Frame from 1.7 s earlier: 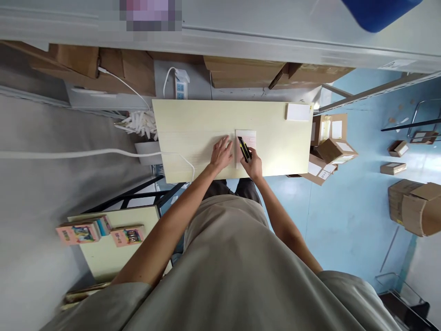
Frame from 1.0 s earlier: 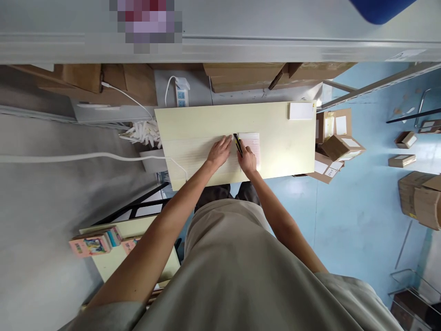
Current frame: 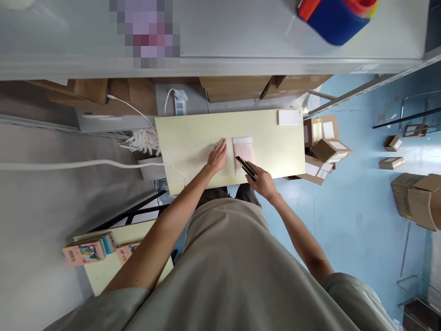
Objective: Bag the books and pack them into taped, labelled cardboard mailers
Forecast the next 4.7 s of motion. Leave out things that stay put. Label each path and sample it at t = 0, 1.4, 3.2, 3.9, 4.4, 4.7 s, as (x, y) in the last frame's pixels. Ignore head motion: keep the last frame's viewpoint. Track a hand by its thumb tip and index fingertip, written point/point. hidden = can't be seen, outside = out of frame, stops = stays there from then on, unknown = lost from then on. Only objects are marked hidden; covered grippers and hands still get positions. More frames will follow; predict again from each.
yellow and black utility knife: (247, 168) (259, 12) stops
pink book in translucent bag: (243, 154) (243, 154) (252, 145) (233, 153) (197, 157) (179, 142)
left hand: (225, 156)/(228, 145) (235, 165)/(236, 160) (239, 147)/(233, 143) (238, 161)/(230, 154) (191, 166)/(192, 160) (173, 150)/(171, 143)
right hand: (248, 176)/(246, 161) (251, 159)/(252, 156) unknown

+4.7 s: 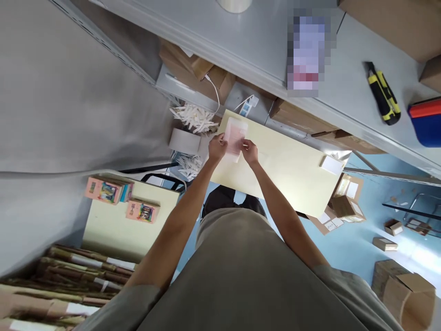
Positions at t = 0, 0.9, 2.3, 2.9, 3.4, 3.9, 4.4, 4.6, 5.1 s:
cardboard mailer box with white labels: hidden hidden outside outside (203, 253) (273, 191) (281, 174) (280, 178) (287, 179)
left hand: (227, 143)/(228, 136) (209, 157)/(211, 157) (110, 327)/(85, 324) outside (149, 284)/(153, 256) (241, 191)/(235, 183) (255, 169)/(259, 163) (260, 165)/(264, 160) (272, 170)/(267, 158)
right hand: (239, 145)/(239, 141) (245, 154)/(246, 152) outside/(109, 327) outside/(72, 319) (247, 248)/(251, 226) (305, 199)/(302, 192) (305, 188)/(300, 183) (302, 188)/(294, 185) (307, 185)/(302, 177)

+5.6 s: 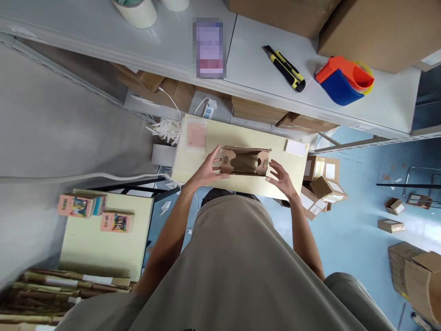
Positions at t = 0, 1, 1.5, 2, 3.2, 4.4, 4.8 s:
orange and blue tape dispenser: (345, 80) (345, 80) (345, 80) (345, 80) (345, 80) (284, 147) (253, 156)
left hand: (229, 173)/(220, 145) (229, 158)/(228, 159) (229, 156)/(229, 155) (227, 153)/(228, 154) (223, 154)/(224, 150) (277, 166)/(269, 162) (234, 157)/(234, 150)
right hand: (265, 177)/(267, 163) (264, 162)/(262, 162) (266, 159)/(266, 158) (266, 157)/(265, 157) (269, 157)/(270, 153) (279, 156)/(274, 155) (249, 169)/(251, 163)

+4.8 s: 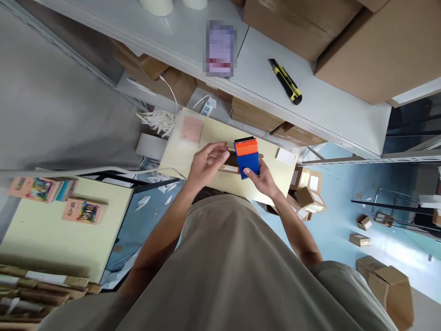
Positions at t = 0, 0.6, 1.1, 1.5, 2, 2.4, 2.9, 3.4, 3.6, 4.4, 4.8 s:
cardboard mailer box with white labels: (232, 160) (232, 160) (232, 160) (232, 160) (229, 160) (227, 160) (237, 162) (238, 161) stops
orange and blue tape dispenser: (247, 156) (219, 163) (240, 163) (227, 157) (223, 157) (223, 160) (243, 162) (254, 165) (255, 165) (262, 165) (284, 173)
left hand: (230, 154)/(230, 148) (206, 148)/(207, 152) (200, 150)/(200, 155) (211, 156)/(210, 160) (219, 162)/(216, 160) (227, 172)/(226, 147) (226, 167)/(227, 157) (224, 165)/(224, 153) (225, 157)/(222, 157) (220, 155)/(221, 156) (220, 152)/(220, 152)
right hand: (243, 168)/(244, 164) (216, 177)/(231, 170) (230, 167)/(254, 173) (218, 161)/(240, 165) (213, 162)/(236, 164) (215, 163)/(235, 166) (233, 164)/(252, 167) (245, 168)/(258, 166) (245, 167)/(257, 164) (251, 168)/(264, 170) (276, 176)/(288, 179)

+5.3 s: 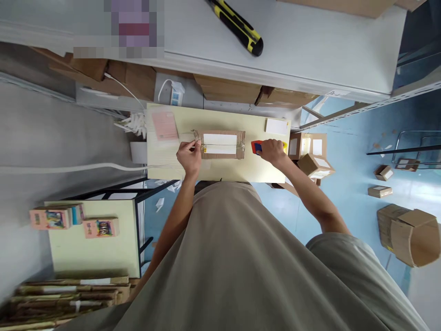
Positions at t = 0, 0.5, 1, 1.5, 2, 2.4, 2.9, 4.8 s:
cardboard mailer box with white labels: (222, 144) (216, 152) (216, 152) (220, 149) (223, 134) (221, 142) (221, 139) (225, 144)
orange and blue tape dispenser: (267, 148) (290, 118) (305, 41) stops
left hand: (198, 141)/(200, 142) (253, 124)/(253, 105) (286, 116)/(291, 94) (202, 150)/(202, 151) (200, 145)/(202, 140) (198, 159)/(203, 156) (202, 147)/(202, 138) (135, 121)/(147, 124)
right hand: (255, 153)/(263, 152) (290, 128)/(290, 126) (298, 51)/(304, 41) (236, 148)/(241, 150) (250, 150)/(250, 147) (245, 158)/(243, 158) (243, 148)/(247, 143) unknown

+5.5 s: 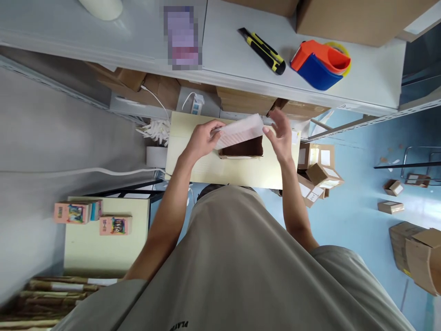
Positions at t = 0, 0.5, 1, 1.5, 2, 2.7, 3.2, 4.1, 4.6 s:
pink book in translucent bag: (238, 131) (242, 144) (251, 143) (243, 147) (237, 146) (237, 146) (237, 146) hidden hidden
left hand: (227, 132)/(226, 130) (232, 139)/(239, 137) unknown
right hand: (258, 129)/(262, 113) (256, 138)/(247, 136) (264, 138)/(256, 134) (255, 144)/(249, 144) (266, 141)/(263, 135) (258, 154)/(256, 150) (253, 158)/(256, 152) (257, 155)/(256, 150) (258, 155)/(258, 151)

